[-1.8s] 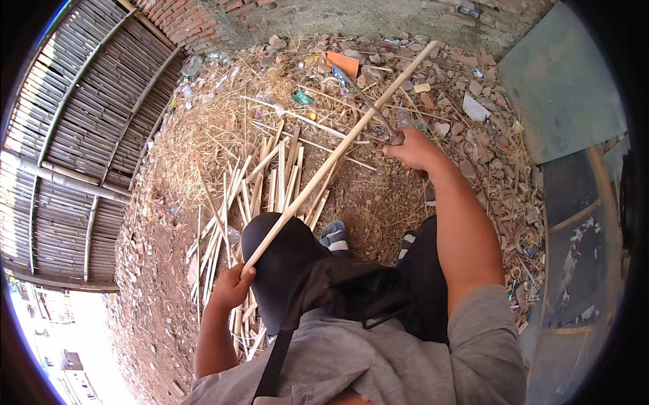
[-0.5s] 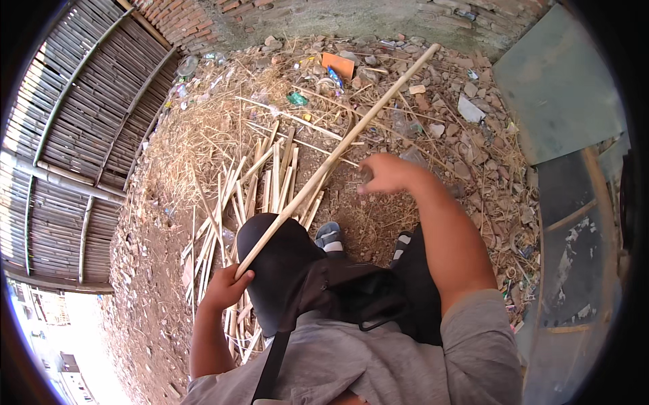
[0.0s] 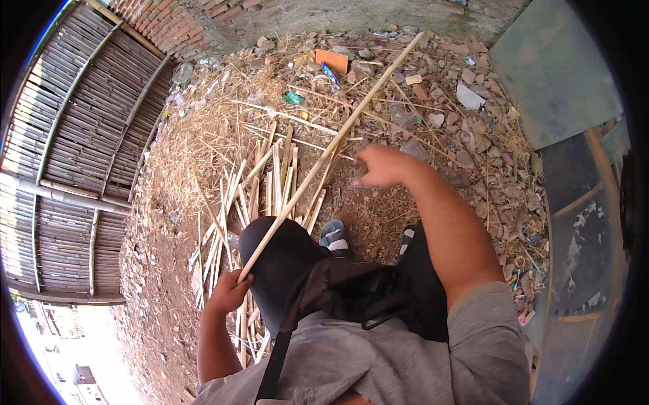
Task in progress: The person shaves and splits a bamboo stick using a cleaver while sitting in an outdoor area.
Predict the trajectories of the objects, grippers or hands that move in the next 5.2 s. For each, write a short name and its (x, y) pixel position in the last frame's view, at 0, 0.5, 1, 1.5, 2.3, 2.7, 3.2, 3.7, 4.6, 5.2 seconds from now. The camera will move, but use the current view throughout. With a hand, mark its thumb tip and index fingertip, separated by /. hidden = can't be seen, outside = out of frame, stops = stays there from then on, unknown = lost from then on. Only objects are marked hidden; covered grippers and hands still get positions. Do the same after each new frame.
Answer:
long metal cleaver: hidden (355, 153) (354, 139) (333, 133) (341, 134) (350, 157) (345, 132) hidden hidden (343, 149)
right hand: (359, 183)/(362, 165) (361, 182)/(366, 163) (366, 175)/(370, 161) (363, 176)/(365, 154) (366, 180)/(369, 165) (361, 190)/(363, 169) (365, 177)/(370, 161) (361, 180)/(367, 161) (350, 196)/(354, 178) (357, 187)/(360, 170)

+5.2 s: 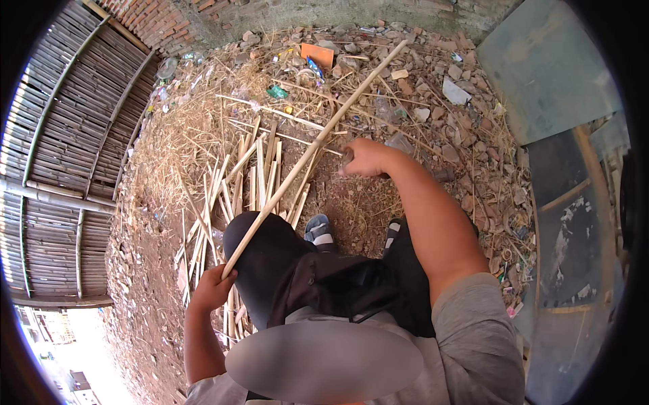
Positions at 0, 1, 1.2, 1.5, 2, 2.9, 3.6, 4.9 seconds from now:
long metal cleaver: (327, 143) (324, 151) (307, 164) (283, 184) (327, 150) (331, 124) (331, 150) (347, 125)
left hand: (236, 273)/(231, 278) (236, 273)/(233, 280) (237, 273)/(233, 281) (235, 273)/(231, 279) (236, 272)/(230, 278) (236, 273)/(231, 277) (237, 273)/(232, 278) (238, 291)/(234, 296)
right hand: (341, 181)/(344, 164) (338, 180)/(336, 161) (338, 187)/(338, 166) (329, 196)/(328, 178) (340, 181)/(344, 165) (347, 165)/(353, 149) (344, 176)/(347, 160) (357, 165)/(359, 150)

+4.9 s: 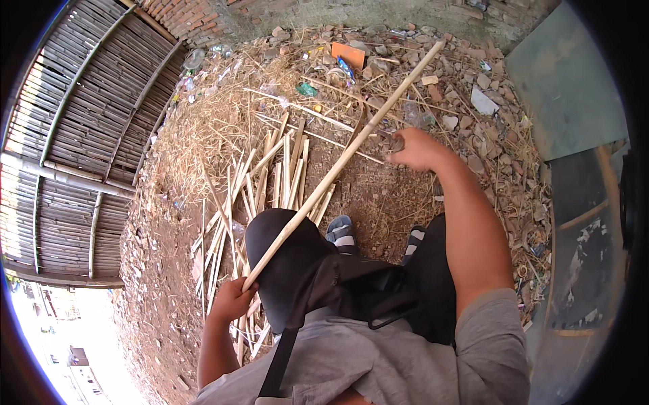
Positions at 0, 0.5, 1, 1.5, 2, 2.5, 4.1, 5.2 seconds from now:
long metal cleaver: (377, 130) (383, 113) (380, 101) (360, 110) (371, 116) (378, 93) (323, 178) (416, 100)
long narrow bamboo strip: (342, 161) (343, 157) (343, 155) (332, 151) (340, 148) (339, 146) (339, 160) (176, 209)
left hand: (255, 287)/(251, 291) (260, 287)/(254, 291) (260, 284)/(255, 292) (256, 286)/(251, 296) (259, 279)/(254, 288) (258, 279)/(252, 286) (261, 281)/(251, 288) (180, 247)/(168, 247)
right hand: (385, 170)/(388, 155) (393, 155)/(399, 136) (395, 150)/(403, 133) (386, 158)/(391, 150) (387, 160)/(393, 150) (389, 151)/(398, 139) (367, 182)/(369, 164) (408, 130)/(418, 133)

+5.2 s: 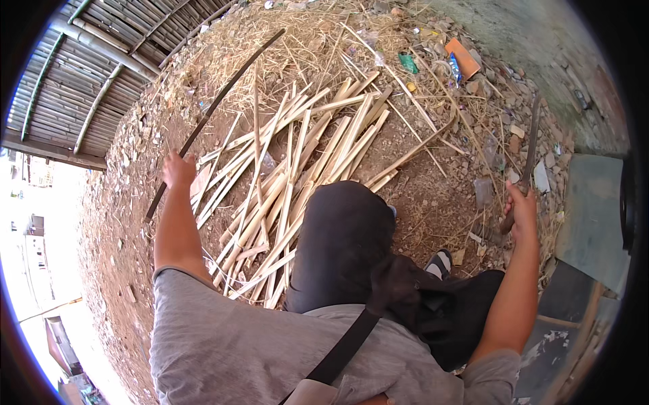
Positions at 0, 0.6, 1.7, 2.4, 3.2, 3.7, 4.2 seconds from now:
long metal cleaver: (529, 162) (520, 156) (532, 143) (446, 170) (440, 156) (406, 176) (473, 168)
long narrow bamboo strip: (209, 111) (222, 109) stops
flat wide bamboo strip: hidden hidden (483, 183) (440, 170) (434, 166) (432, 172) (437, 160)
left hand: (195, 157)/(180, 152) (285, 227)/(277, 221) (388, 229)/(390, 215) (318, 250)/(300, 250) (315, 244)/(296, 251) stops
right hand: (509, 180)/(511, 186) (501, 186)/(506, 190) (498, 186)/(493, 183) (466, 217)/(476, 211) (456, 210)/(462, 197) (449, 214)/(453, 194) (475, 202)/(481, 186)

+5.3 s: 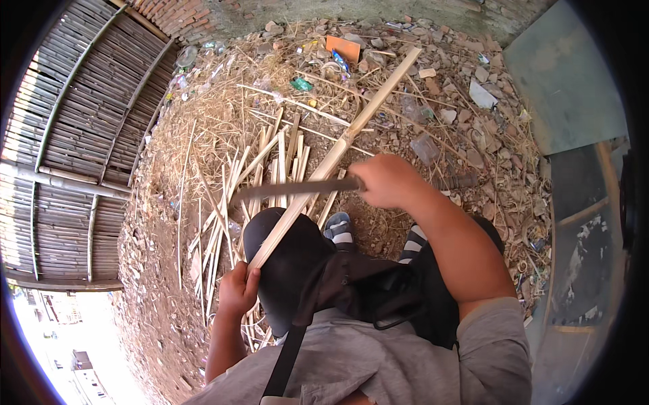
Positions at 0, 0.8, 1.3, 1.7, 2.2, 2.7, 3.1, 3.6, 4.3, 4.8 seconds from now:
long metal cleaver: (304, 187) (351, 128) (326, 160) (327, 159) (306, 189) (367, 158) (314, 184) (343, 150) (321, 163) (312, 173)
flat wide bamboo strip: (334, 156) (333, 162) (333, 163) (334, 163) (331, 175) (330, 171) stops
right hand: (367, 185)/(370, 174) (387, 167)/(400, 159) (377, 187)/(386, 172) (376, 182)/(380, 162) (368, 198)/(370, 179) (380, 183)/(383, 165) (375, 193)/(374, 176) (381, 174)/(384, 162) (371, 188)/(373, 168) (366, 194)/(369, 176)

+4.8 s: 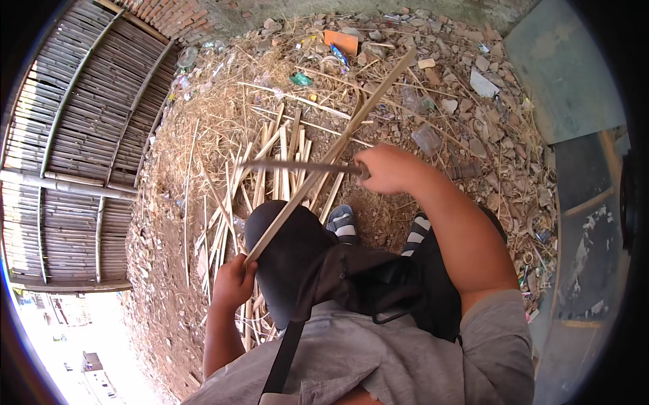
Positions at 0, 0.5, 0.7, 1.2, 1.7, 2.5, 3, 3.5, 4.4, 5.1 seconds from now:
long metal cleaver: (309, 166) (342, 122) (308, 171) (309, 170) (368, 138) (331, 128) (367, 122) (354, 106) (369, 121) (361, 140)
flat wide bamboo strip: (327, 159) (312, 160) (307, 155) (334, 167) (332, 161) (322, 160) (325, 159) (326, 159) (329, 164) (334, 162)
left hand: (254, 263)/(246, 267) (256, 260)/(242, 262) (265, 265)/(250, 270) (264, 269)/(257, 274) (264, 267)/(259, 271) (258, 268)/(262, 272) (260, 268)/(264, 268) (262, 267)/(263, 268) (262, 267)/(258, 271) (263, 267)/(262, 266)
right hand: (364, 185)/(366, 167) (388, 155)/(396, 144) (366, 185)/(368, 173) (365, 183)/(369, 166) (391, 164)/(392, 151) (383, 158)/(387, 146) (383, 154)/(388, 135) (386, 154)/(391, 136) (386, 162)/(387, 144) (384, 168)/(382, 145)

